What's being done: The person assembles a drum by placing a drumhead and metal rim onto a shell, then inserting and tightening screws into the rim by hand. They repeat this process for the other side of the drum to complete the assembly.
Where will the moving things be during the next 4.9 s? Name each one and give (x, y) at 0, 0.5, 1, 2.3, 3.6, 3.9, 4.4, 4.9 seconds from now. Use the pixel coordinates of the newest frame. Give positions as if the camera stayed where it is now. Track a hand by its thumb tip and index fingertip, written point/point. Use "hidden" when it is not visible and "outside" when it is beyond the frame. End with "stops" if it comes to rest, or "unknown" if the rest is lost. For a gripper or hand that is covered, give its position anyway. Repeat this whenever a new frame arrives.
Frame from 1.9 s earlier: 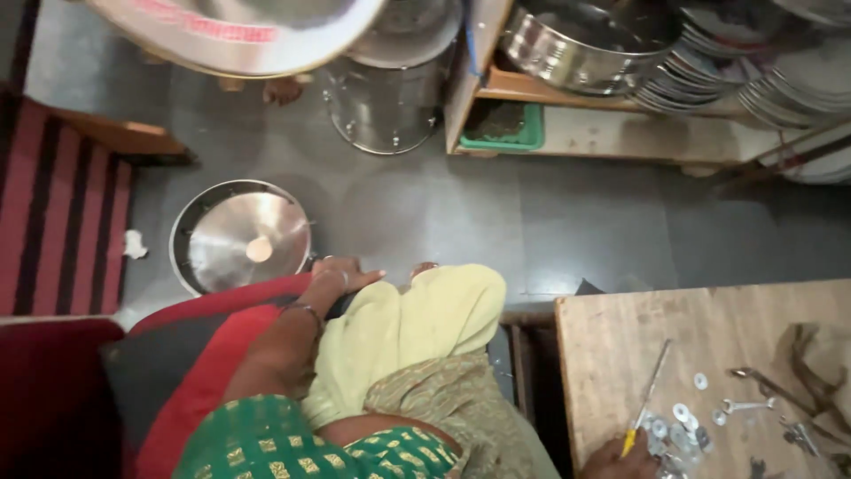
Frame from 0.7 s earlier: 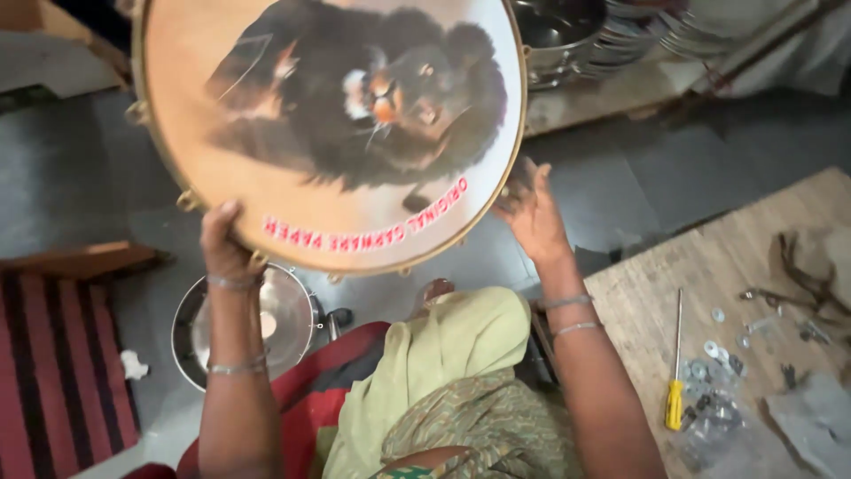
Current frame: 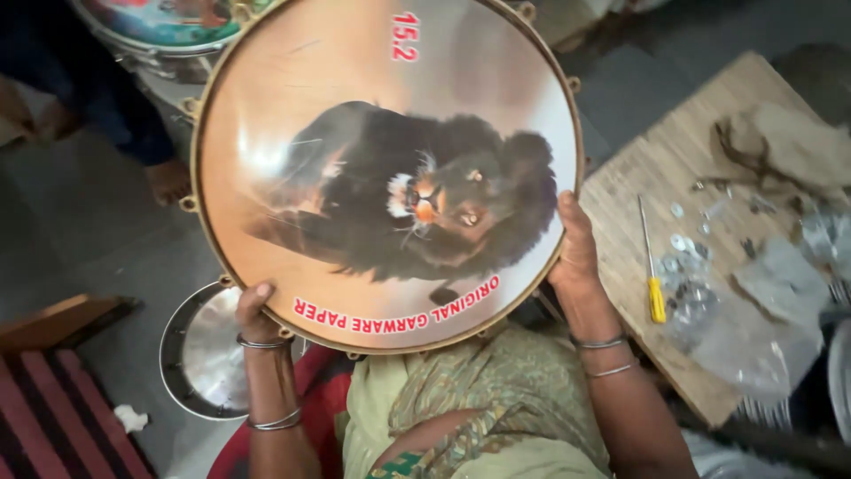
lion-print drum with gold rim: (387, 166) (557, 244) (592, 280) (668, 272) (669, 266) (669, 266) (615, 274) (600, 269)
left hand: (264, 285)/(279, 254) (438, 221)/(445, 217) (518, 228)/(521, 230) (585, 180)/(590, 190) (607, 169)/(607, 171) (606, 171)/(607, 172) (530, 205)/(541, 215) (505, 217)/(505, 240)
right hand: (566, 197)/(537, 177) (686, 318)/(661, 298) (677, 361)/(658, 340) (801, 375)/(767, 348) (795, 361)/(750, 339) (794, 364)/(747, 340) (702, 368)/(685, 351) (679, 359)/(667, 350)

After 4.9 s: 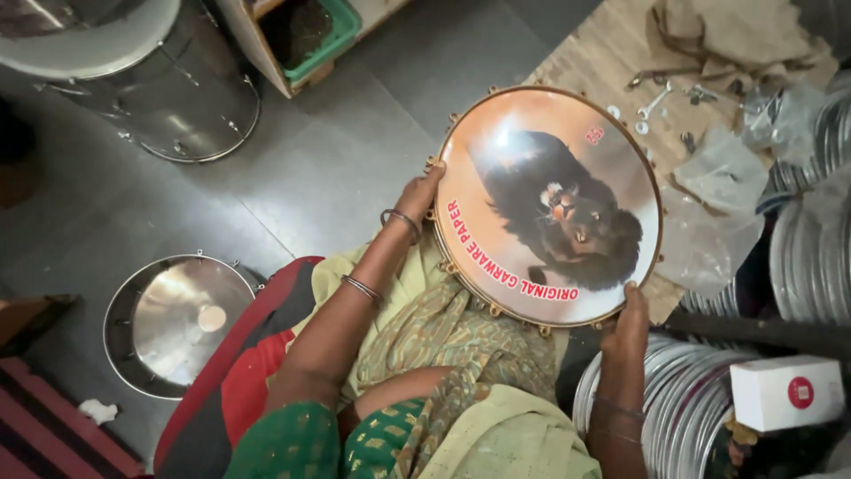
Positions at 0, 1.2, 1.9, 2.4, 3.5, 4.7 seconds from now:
lion-print drum with gold rim: (548, 208) (544, 196) (540, 194) stops
left hand: (443, 168)/(449, 193) (448, 160)/(419, 138) stops
right hand: (634, 285)/(624, 278) (477, 176)/(507, 131) (565, 202)/(596, 171) (464, 182)/(476, 139) (560, 231)/(579, 202) (542, 264)/(575, 230)

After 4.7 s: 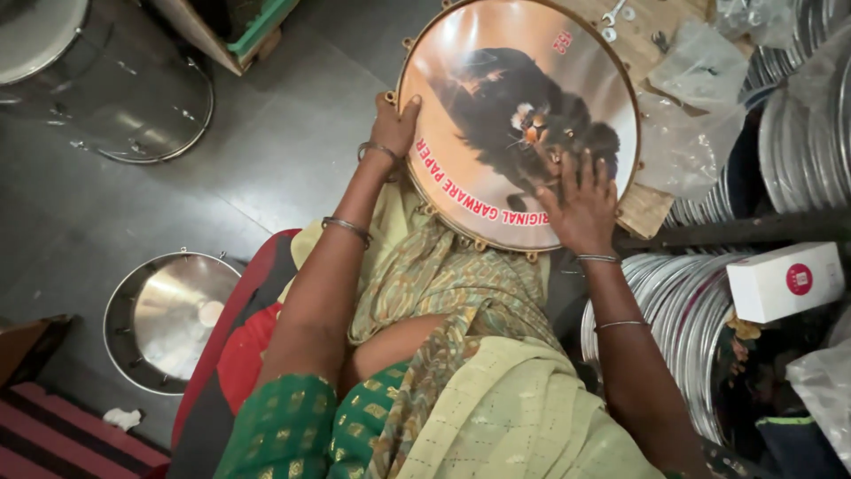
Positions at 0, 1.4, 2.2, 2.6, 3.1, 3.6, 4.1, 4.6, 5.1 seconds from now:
lion-print drum with gold rim: (519, 122) (517, 135) (531, 143) (534, 165) (518, 154) (506, 148) (509, 146) (512, 146) (504, 160)
left hand: (415, 99)/(388, 95) (419, 109)/(392, 111) (421, 110)/(397, 116) (429, 114)/(407, 113) (415, 108)/(400, 111) (393, 82)/(403, 110) (389, 77)/(396, 107) (386, 91)/(396, 107) (378, 103)/(384, 111)
right hand: (537, 193)/(565, 152) (620, 180)/(616, 189) (641, 186)/(623, 175) (634, 227)/(619, 217) (616, 226)/(608, 223) (664, 213)/(624, 216) (647, 198)/(631, 199) (649, 193)/(627, 199) (636, 209)/(625, 208)

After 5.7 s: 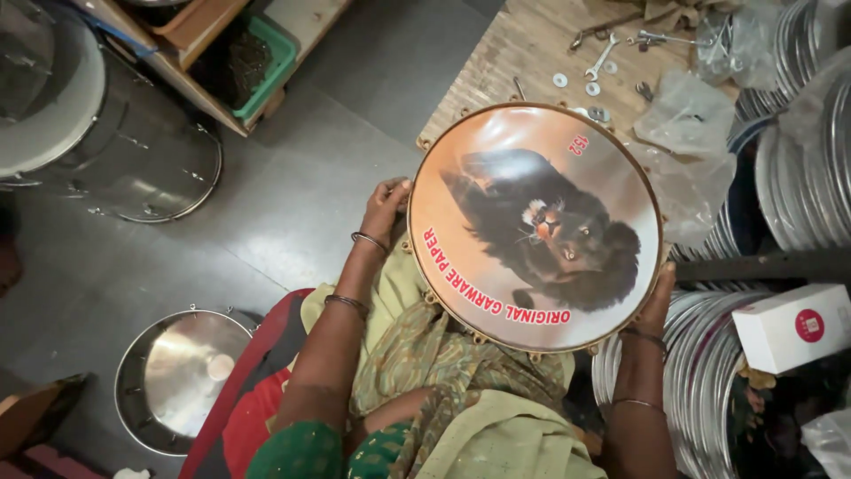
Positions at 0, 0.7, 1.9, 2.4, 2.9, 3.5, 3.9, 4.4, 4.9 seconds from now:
lion-print drum with gold rim: (535, 228) (532, 225) (573, 204) (598, 196) (597, 189) (591, 190) (583, 194) (585, 196) (542, 215)
left hand: (406, 184)/(408, 182) (404, 185)/(413, 195) (462, 170)/(459, 185) (535, 199)/(535, 171) (550, 203)/(525, 163) (558, 197)/(502, 165) (541, 185)/(497, 168) (540, 206)/(496, 170) (439, 227)/(437, 209)
right hand: (673, 266)/(642, 244) (675, 266)/(643, 240) (708, 242)/(662, 234) (707, 256)/(675, 242) (703, 251)/(667, 237) (701, 253)/(667, 234) (694, 255)/(665, 229) (678, 257)/(652, 241) (684, 242)/(647, 236)

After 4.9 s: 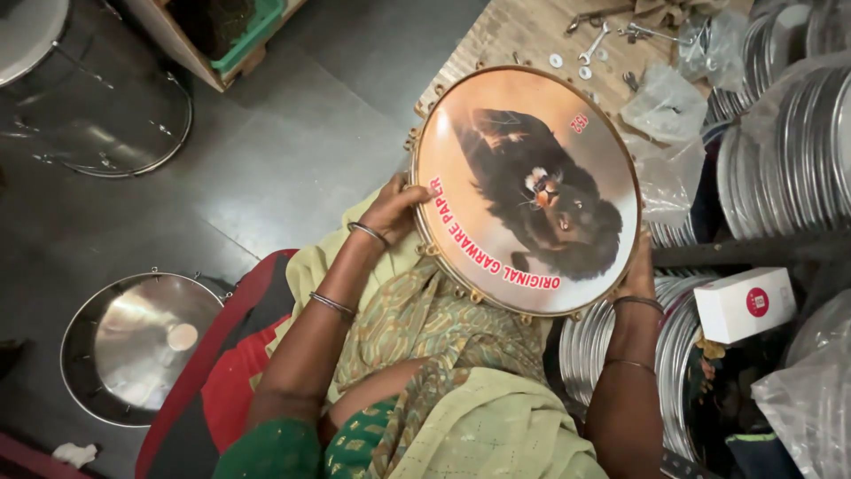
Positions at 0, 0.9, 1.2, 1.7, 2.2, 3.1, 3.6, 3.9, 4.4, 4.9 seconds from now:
lion-print drum with gold rim: (527, 192) (525, 211) (519, 208) (524, 201) (521, 201) (514, 194) (525, 191) (528, 184) stops
long brass screw: hidden hidden hidden hidden hidden (554, 213) (554, 213) (554, 213) (554, 216) (549, 181)
left hand: (429, 189)/(426, 173) (426, 138)/(416, 171) (424, 143)/(427, 172) (430, 133)/(437, 162) (463, 184)/(459, 191) (421, 128)/(428, 149) (429, 126)/(428, 147) (429, 123)/(430, 147) (408, 130)/(431, 133) (426, 143)/(442, 134)
right hand: (649, 232)/(616, 224) (648, 231)/(618, 226) (637, 224)/(610, 236) (637, 218)/(613, 222) (629, 223)/(605, 230) (618, 218)/(633, 224) (602, 197)/(603, 189) (566, 201)/(567, 187) (560, 206)/(565, 193) (595, 172)/(595, 164)

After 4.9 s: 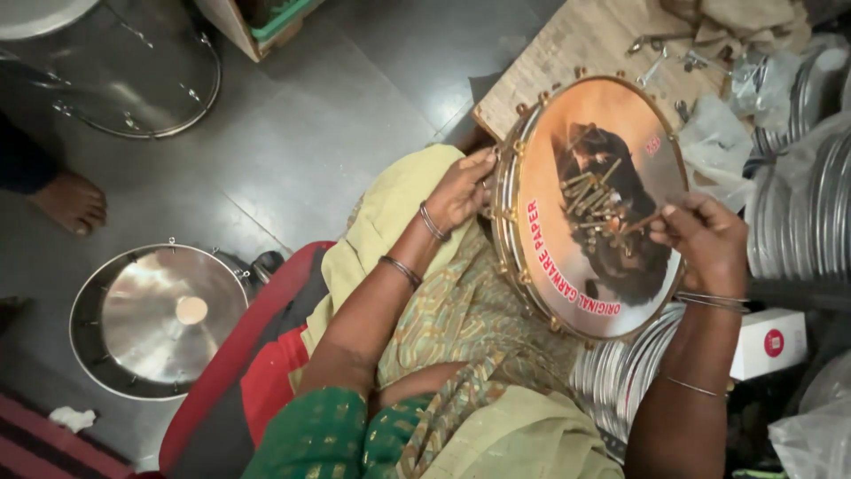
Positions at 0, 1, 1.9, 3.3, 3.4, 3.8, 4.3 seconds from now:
long brass screw: (641, 222) (512, 131) (506, 144) (507, 148) stops
left hand: (492, 157)/(508, 150) (500, 164)/(512, 153) (506, 162)/(508, 160) stops
right hand: (668, 211)/(668, 202) (562, 144)/(567, 131) (537, 155)/(541, 139) (554, 168)/(548, 149) (565, 168)/(560, 150) (593, 184)/(590, 168) (615, 194)/(612, 176)

